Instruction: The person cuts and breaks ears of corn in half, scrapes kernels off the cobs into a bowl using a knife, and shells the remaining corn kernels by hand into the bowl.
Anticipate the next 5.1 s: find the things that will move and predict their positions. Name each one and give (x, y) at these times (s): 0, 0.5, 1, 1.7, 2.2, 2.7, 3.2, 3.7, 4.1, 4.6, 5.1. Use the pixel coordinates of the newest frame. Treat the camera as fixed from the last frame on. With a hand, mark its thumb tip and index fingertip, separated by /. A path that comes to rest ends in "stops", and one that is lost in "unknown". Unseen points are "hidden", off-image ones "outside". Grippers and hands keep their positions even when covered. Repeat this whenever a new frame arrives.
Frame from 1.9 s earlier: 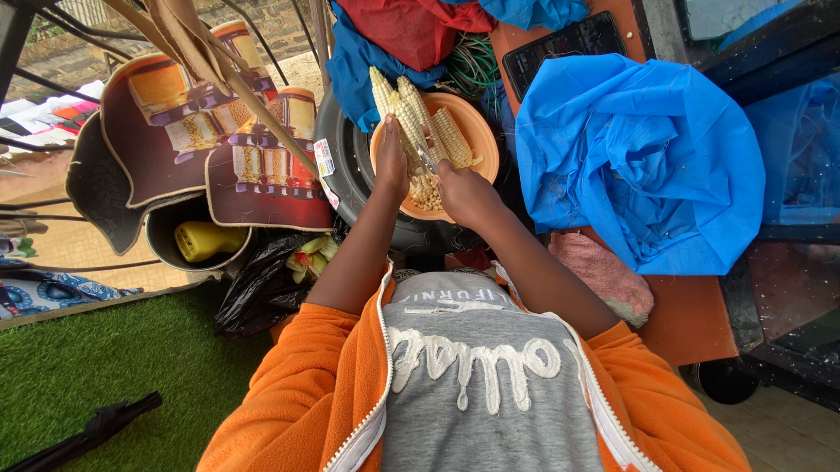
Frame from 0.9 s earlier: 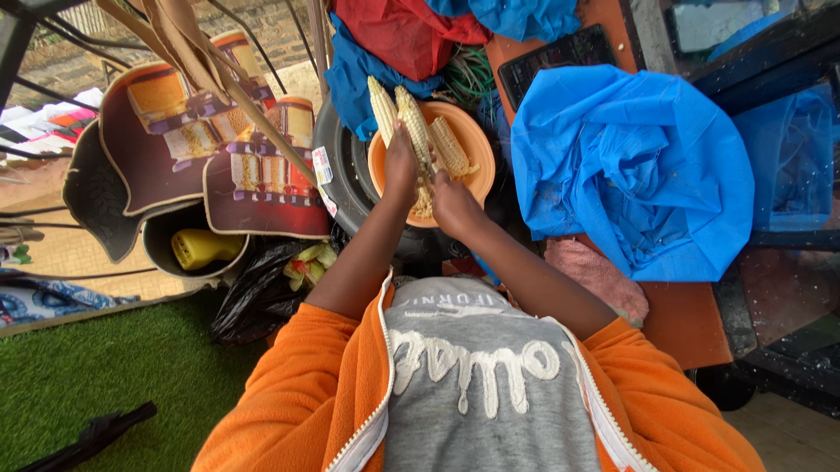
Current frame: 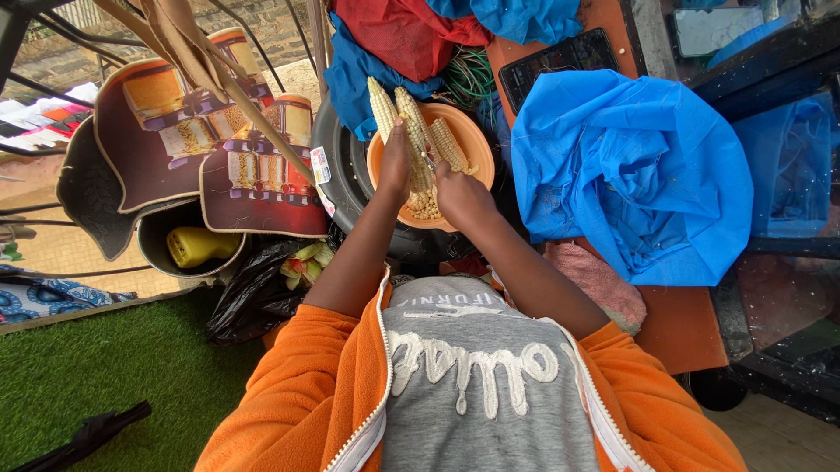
blue-handled knife: (432, 163) (447, 231) (439, 153) (432, 156) (433, 167) (465, 226) (464, 214) (470, 206) stops
tapered half ear of corn: (416, 144) (419, 139) (419, 145) (419, 151) (420, 144) (424, 149) (425, 151) (449, 149) (445, 150) (445, 154) (427, 159)
left hand: (398, 122)/(405, 121) (411, 120)/(421, 122) (399, 123)/(401, 120) (406, 124)/(420, 126) (409, 125)/(411, 122) (417, 132)/(427, 134) (418, 140)/(419, 132) (439, 152)/(442, 160) (440, 154)/(436, 151) (431, 158)/(429, 155) (412, 137)/(432, 149)
right hand: (446, 187)/(447, 177) (426, 184)/(425, 181) (440, 167)/(446, 167) (447, 179)/(448, 164) (444, 182)/(446, 169) (428, 182)/(426, 189) (430, 183)/(450, 174) (444, 176)/(461, 163) (444, 182)/(458, 169) (444, 182)/(457, 170) (456, 158)/(447, 164)

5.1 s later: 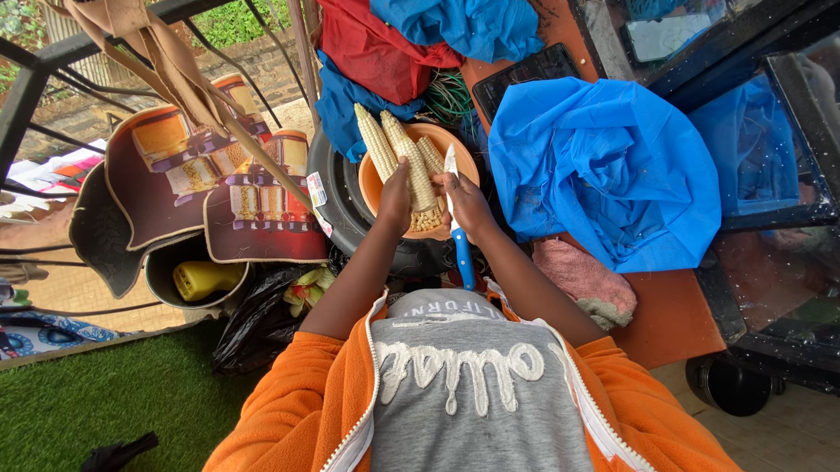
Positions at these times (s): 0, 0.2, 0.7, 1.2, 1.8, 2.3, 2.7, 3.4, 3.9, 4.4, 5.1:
blue-handled knife: (457, 218) (457, 226) (422, 214) (448, 254) (463, 234) (602, 142) (608, 162) stops
tapered half ear of corn: (417, 178) (403, 176) (396, 173) (398, 170) (407, 170) (411, 171) (410, 168) (419, 174) (401, 169) stops
left hand: (402, 160)/(422, 169) (388, 158)/(409, 158) (378, 154)/(405, 164) (373, 160)/(406, 160) (427, 186)/(401, 163) (414, 185)/(396, 158) (406, 181)/(410, 155) (416, 168)/(423, 166) (398, 165)/(400, 163) stops
right hand: (443, 175)/(437, 182) (438, 193)/(440, 198) (429, 224)/(434, 217) (412, 217)/(418, 218) (440, 201)/(439, 186) (572, 146)/(605, 105) (436, 187)/(439, 168) (431, 182)/(427, 165) (429, 182)/(414, 170) (426, 174)/(412, 166) (429, 175)/(413, 168)

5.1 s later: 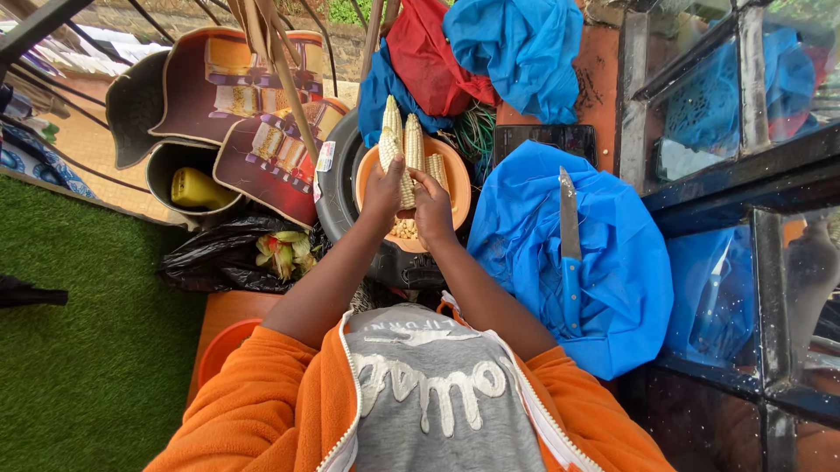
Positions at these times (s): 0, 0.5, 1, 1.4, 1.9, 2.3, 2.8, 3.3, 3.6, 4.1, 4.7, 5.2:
tapered half ear of corn: (395, 167) (385, 165) (409, 159) (403, 175) (412, 191) (414, 194) (417, 201) (409, 194) (405, 191) (375, 179) (417, 181) (421, 184)
left hand: (397, 159)/(403, 160) (377, 152)/(391, 151) (400, 154)/(413, 155) (397, 159)/(415, 167) (403, 169)/(419, 175) (405, 172)/(419, 183) (416, 179)/(417, 188) (399, 176)/(415, 185) (393, 172)/(407, 182) (371, 173)/(377, 171) (413, 183)/(408, 165) (423, 193)/(407, 161)
right hand: (418, 186)/(408, 173) (400, 188)/(398, 193) (415, 179)/(415, 183) (413, 183)/(414, 181) (415, 179)/(420, 186) (427, 178)/(426, 181) (428, 171)/(428, 177) (419, 173)/(415, 179) (421, 182)/(419, 181) (425, 183)/(417, 182) (422, 171)/(420, 178) (435, 172)/(426, 171)

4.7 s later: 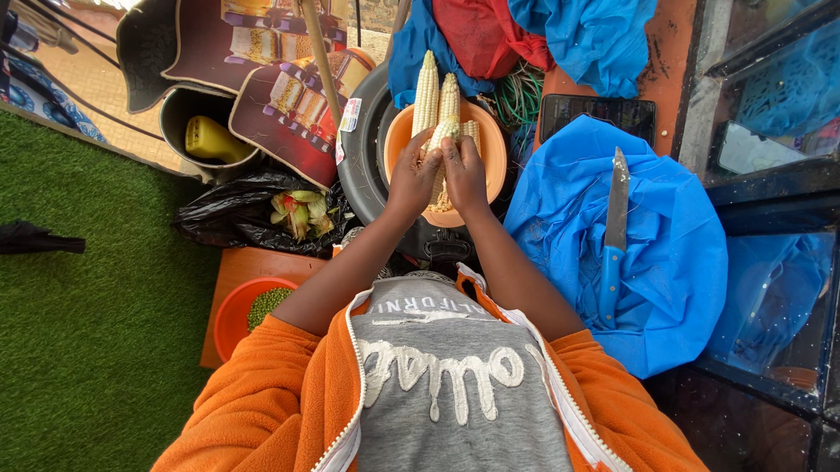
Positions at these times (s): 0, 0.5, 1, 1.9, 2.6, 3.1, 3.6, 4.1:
tapered half ear of corn: (441, 151) (446, 154) (430, 161) (415, 173) (418, 159) (418, 160) (416, 146) (423, 144)
left hand: (438, 152)/(432, 132) (449, 165)/(433, 128) (432, 164)/(418, 139) (413, 172)/(414, 168) (404, 155)/(414, 154) (419, 153)/(420, 153) (406, 140)/(420, 144) (416, 133)/(427, 142)
right hand: (448, 140)/(444, 147) (461, 141)/(450, 139) (441, 145)/(432, 150) (426, 167)/(423, 170) (425, 161)/(426, 167) (432, 162)/(423, 164) (426, 161)/(421, 170) (442, 160)/(431, 153)

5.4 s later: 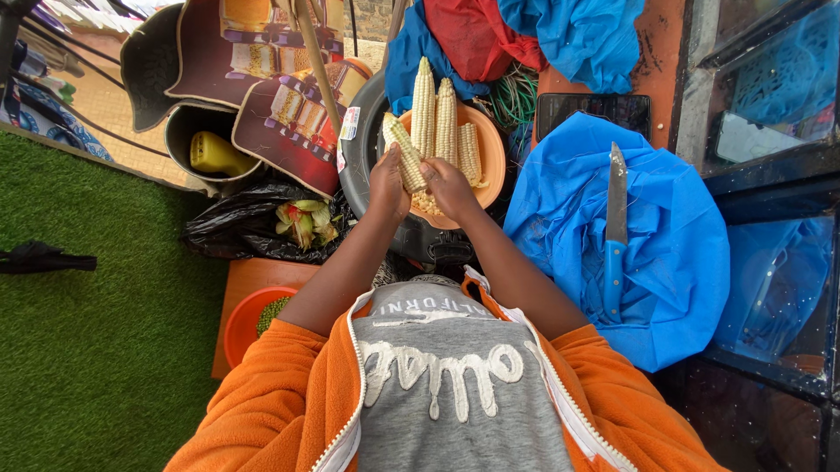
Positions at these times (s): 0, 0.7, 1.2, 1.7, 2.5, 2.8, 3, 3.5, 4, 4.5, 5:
tapered half ear of corn: (404, 152) (405, 158) (413, 153) (413, 156) (423, 158) (425, 157) (423, 165) (428, 172) stops
left hand: (393, 146)/(407, 144) (395, 149)/(407, 147) (407, 149)/(416, 145) (404, 151)/(417, 152) (417, 159)/(431, 161) (414, 159)/(427, 169) (412, 158)/(425, 162) (412, 160)/(428, 164) (432, 166)/(424, 151) (423, 166)/(424, 160) (416, 161)/(429, 156)
right hand: (423, 168)/(420, 170) (421, 177)/(425, 181) (427, 161)/(425, 171) (424, 167)/(425, 175) (428, 160)/(434, 170) (429, 162)/(433, 169) (426, 162)/(433, 169) (438, 169)/(437, 163) (442, 151)/(437, 156) (444, 165)/(442, 160) (438, 154)/(437, 159)

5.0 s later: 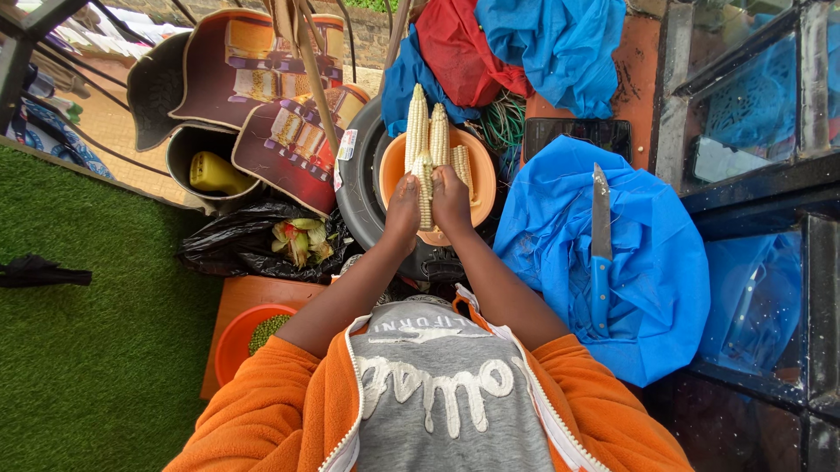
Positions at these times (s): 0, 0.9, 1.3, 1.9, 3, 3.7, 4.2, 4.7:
tapered half ear of corn: (423, 187) (426, 183) (431, 187) (422, 175) (418, 183) (425, 184) (414, 179) (412, 170)
left hand: (412, 178)/(424, 173) (426, 184)/(422, 164) (435, 193)/(423, 164) (419, 179)/(426, 171) (409, 155)/(424, 159) (420, 156)/(425, 169) (406, 151)/(421, 165) (396, 139)/(413, 151)

